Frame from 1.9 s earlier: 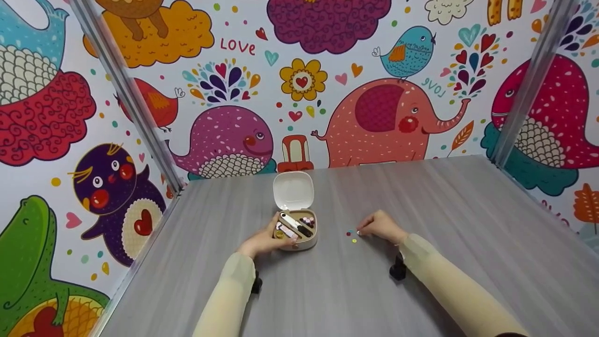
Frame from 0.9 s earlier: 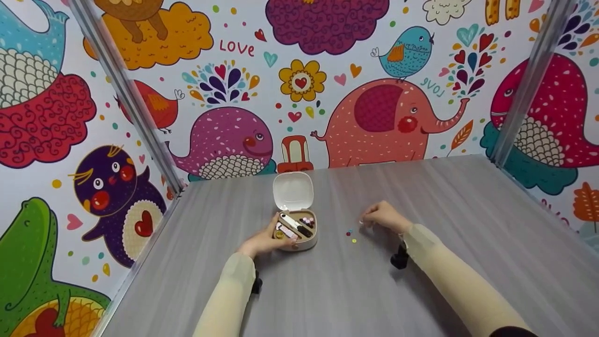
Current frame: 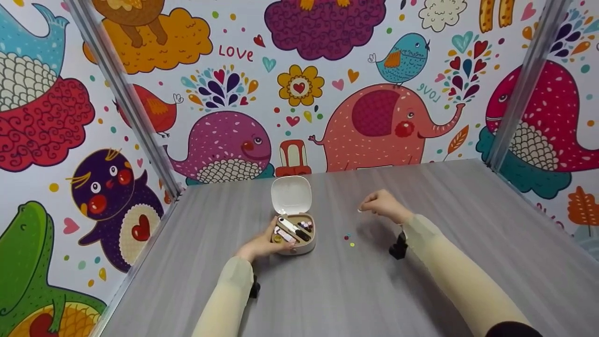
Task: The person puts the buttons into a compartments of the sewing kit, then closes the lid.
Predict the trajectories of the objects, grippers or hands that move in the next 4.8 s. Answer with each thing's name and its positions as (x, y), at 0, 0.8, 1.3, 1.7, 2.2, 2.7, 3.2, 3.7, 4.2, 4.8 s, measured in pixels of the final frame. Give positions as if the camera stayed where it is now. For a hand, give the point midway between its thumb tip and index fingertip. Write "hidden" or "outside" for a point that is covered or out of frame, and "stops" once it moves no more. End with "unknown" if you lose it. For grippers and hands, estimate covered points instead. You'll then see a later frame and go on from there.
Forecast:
small white button: (359, 211) (348, 214) (331, 215) (318, 216) (309, 221) (307, 222) (306, 223) (306, 224) hidden hidden
right hand: (359, 214) (348, 217) (331, 218) (318, 219) (309, 223) (307, 224) (306, 224) (307, 224) (325, 221) (348, 230)

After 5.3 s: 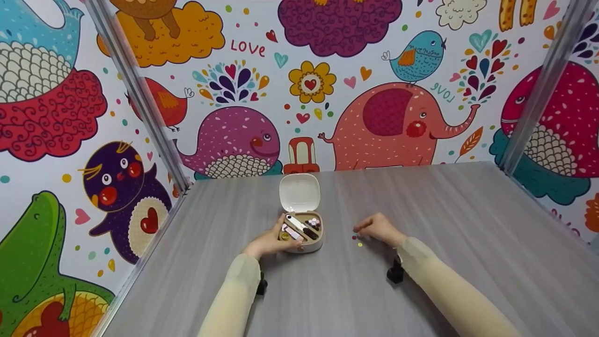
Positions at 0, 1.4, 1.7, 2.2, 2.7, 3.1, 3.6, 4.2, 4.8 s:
small teal button: (358, 239) (358, 238) (358, 235) (359, 225) (361, 214) (360, 208) (357, 214) (344, 219) (328, 216)
right hand: (355, 236) (357, 238) (357, 237) (360, 229) (361, 217) (360, 212) (357, 217) (346, 223) (328, 219)

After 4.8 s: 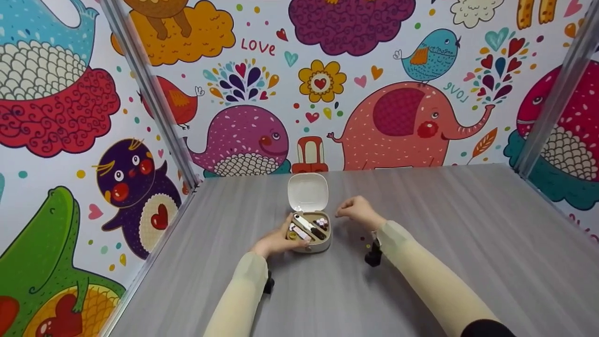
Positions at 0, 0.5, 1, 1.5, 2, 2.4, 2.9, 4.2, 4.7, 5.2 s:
small teal button: (336, 216) (324, 216) (318, 217) stops
right hand: (336, 219) (325, 219) (318, 220) (315, 221) (315, 222) (319, 220) (354, 220) (360, 241) stops

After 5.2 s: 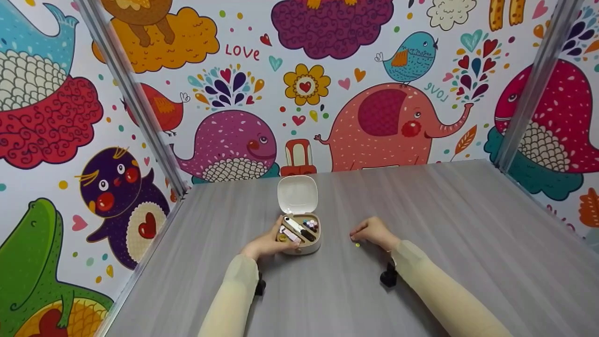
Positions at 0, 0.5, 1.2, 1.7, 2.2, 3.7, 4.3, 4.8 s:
small red button: (353, 238) (353, 238) (355, 236) (355, 226) (356, 216) (329, 219) (316, 217) (308, 218)
right hand: (351, 241) (352, 242) (354, 238) (355, 229) (356, 218) (329, 221) (316, 220) (309, 221)

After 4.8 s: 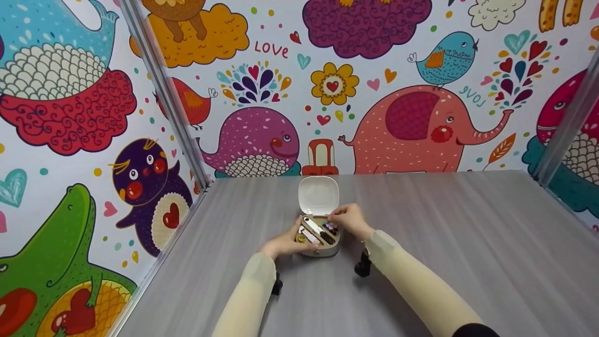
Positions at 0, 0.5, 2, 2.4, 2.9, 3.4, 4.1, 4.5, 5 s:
right hand: (328, 223) (328, 224) (372, 234) (377, 244) (375, 251) stops

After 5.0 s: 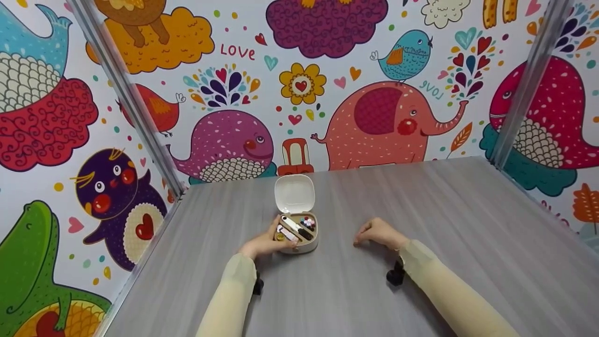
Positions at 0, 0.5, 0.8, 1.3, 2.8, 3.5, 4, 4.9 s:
small yellow button: (356, 243) (355, 234) (356, 224) (352, 221) (301, 217) stops
right hand: (355, 245) (355, 237) (356, 229) (352, 227) (302, 221) (298, 222) (301, 219) (310, 232)

